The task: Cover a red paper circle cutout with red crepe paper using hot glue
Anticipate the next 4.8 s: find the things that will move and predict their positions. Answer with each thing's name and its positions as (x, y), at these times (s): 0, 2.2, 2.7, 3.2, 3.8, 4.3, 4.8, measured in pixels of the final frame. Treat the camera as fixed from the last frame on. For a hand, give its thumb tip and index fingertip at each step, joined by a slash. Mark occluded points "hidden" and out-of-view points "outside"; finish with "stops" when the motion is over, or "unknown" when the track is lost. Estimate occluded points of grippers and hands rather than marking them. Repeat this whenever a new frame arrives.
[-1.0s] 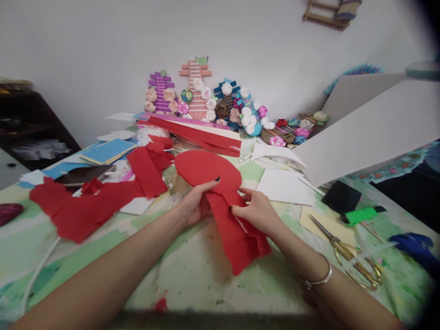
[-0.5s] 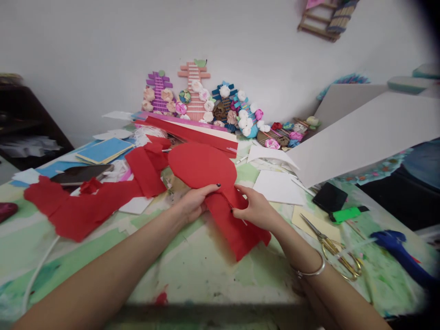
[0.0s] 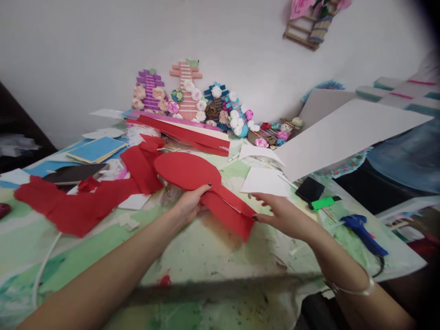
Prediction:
red crepe-covered circle cutout with handle: (197, 179) (191, 220) (187, 222) (186, 227) (184, 229) stops
blue hot glue gun: (360, 228) (367, 224) (277, 232) (262, 233) (262, 233) (271, 233) (285, 231)
left hand: (212, 186)/(212, 184) (237, 200)/(237, 199) (236, 187)/(248, 174) (240, 193)/(248, 191) (237, 195)/(247, 193) (240, 196)/(247, 195) (240, 198)/(249, 197)
right hand: (257, 215)/(251, 196) (346, 227)/(345, 233) (263, 241)/(266, 253) (250, 240)/(252, 246) (250, 240)/(252, 246) (258, 239)/(260, 246) (269, 236)/(268, 242)

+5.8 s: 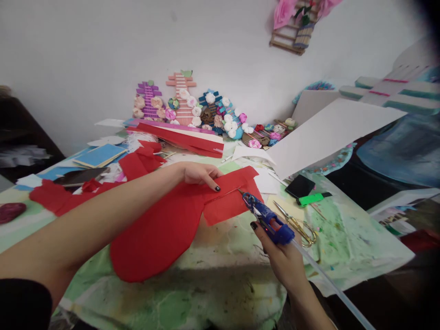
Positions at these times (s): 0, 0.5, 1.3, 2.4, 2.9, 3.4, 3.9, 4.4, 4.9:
red crepe-covered circle cutout with handle: (170, 221) (168, 215) (184, 221) (183, 222) (181, 225) (181, 227) (194, 217) (200, 217) (197, 216)
blue hot glue gun: (269, 220) (330, 210) (352, 216) (353, 220) stops
left hand: (220, 193)/(228, 193) (213, 183)/(221, 182) (206, 168)/(208, 164) (214, 168)/(216, 166) (215, 170)/(217, 168) (214, 170)/(218, 166) (203, 160)/(203, 157) (200, 162)/(200, 161) (199, 160)/(199, 157)
right hand: (256, 225)/(262, 237) (323, 221)/(334, 224) (346, 213)/(350, 213) (227, 155)/(226, 168) (224, 154)/(217, 149) (218, 153)/(215, 144) (211, 159)/(219, 156) (210, 173)/(217, 181) (206, 173)/(213, 181)

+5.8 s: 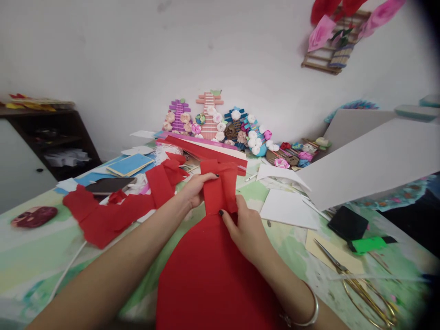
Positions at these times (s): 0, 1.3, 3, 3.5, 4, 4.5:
red crepe-covered circle cutout with handle: (214, 261) (204, 297) (213, 292) (229, 296) (232, 295) (228, 299)
blue hot glue gun: outside outside hidden hidden outside (328, 234)
left hand: (219, 177)/(218, 176) (231, 201)/(234, 206) (243, 202)/(242, 202) (262, 206)/(259, 201) (266, 210)/(265, 208) (263, 209)/(263, 207)
right hand: (225, 212)/(228, 206) (227, 247)/(228, 241) unknown

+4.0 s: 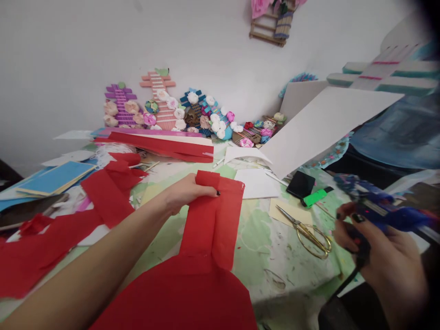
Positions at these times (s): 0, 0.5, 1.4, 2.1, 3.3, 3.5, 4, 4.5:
red crepe-covered circle cutout with handle: (192, 288) (190, 293) (192, 286) (192, 286) (192, 287) (190, 288) (186, 291) (179, 290)
blue hot glue gun: (382, 208) (282, 205) (260, 218) (261, 214) (262, 227) (277, 243) (359, 216) (346, 209)
left hand: (222, 193)/(223, 191) (220, 193)/(222, 190) (222, 191)/(221, 188) (221, 191)/(223, 188) (220, 190)/(220, 188) (222, 191)/(221, 189) (211, 215)/(212, 219) (203, 214)/(209, 210)
right hand: (340, 213)/(333, 213) (270, 215)/(263, 223) (251, 234)/(250, 250) (248, 228)/(259, 249) (253, 246)/(263, 266) (267, 265)/(266, 266) (354, 226)/(363, 231) (344, 213)/(348, 204)

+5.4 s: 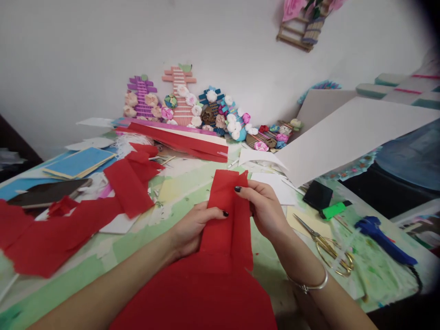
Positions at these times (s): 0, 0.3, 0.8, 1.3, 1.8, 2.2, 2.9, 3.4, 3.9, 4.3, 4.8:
red crepe-covered circle cutout with handle: (205, 290) (207, 287) (205, 285) (196, 277) (192, 274) (191, 276) (191, 278) (190, 281) (195, 282) (196, 282) (196, 274)
left hand: (231, 215)/(234, 209) (232, 216)/(234, 212) (228, 215)/(233, 212) (201, 181)/(213, 193) (191, 175)/(205, 184) (193, 177)/(211, 185) (200, 181)/(211, 182) (188, 170)/(203, 186) (195, 182)/(199, 184) (188, 175)/(194, 179) (209, 197)/(206, 189)
right hand: (236, 189)/(238, 199) (239, 190)/(240, 200) (244, 185)/(239, 197) (225, 206)/(222, 214) (216, 220)/(226, 229) (214, 226)/(217, 239) (212, 237)/(196, 228) (210, 237)/(195, 229) (209, 242)/(192, 234) (209, 243)/(194, 242) (217, 231)/(201, 231)

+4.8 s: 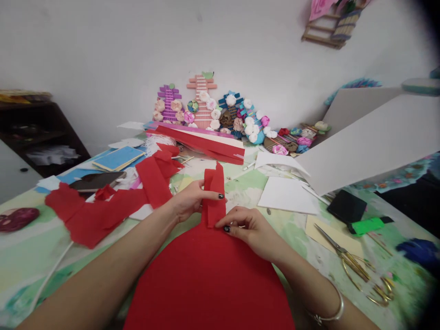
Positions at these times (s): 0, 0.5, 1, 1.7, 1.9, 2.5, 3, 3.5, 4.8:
red crepe-covered circle cutout with handle: (209, 268) (207, 264) (208, 266) (216, 259) (214, 258) (209, 256) (210, 256) (210, 256) (206, 269)
blue hot glue gun: (419, 252) (419, 252) (419, 252) (419, 252) (419, 252) (419, 252) (419, 252) (419, 252) (433, 261)
left hand: (224, 196)/(222, 189) (217, 182)/(217, 185) (223, 179)/(225, 189) (230, 205)/(222, 212) (229, 198)/(222, 208) (225, 200)/(224, 201) (228, 202)/(227, 200) (229, 201)/(227, 201) (229, 207)/(224, 209)
right hand: (231, 230)/(215, 228) (229, 223)/(232, 215) (222, 219)/(234, 235) (232, 218)/(233, 224) (232, 217)/(236, 223) (224, 219)/(233, 199) (238, 205)/(239, 211) (243, 209)/(243, 215) outside

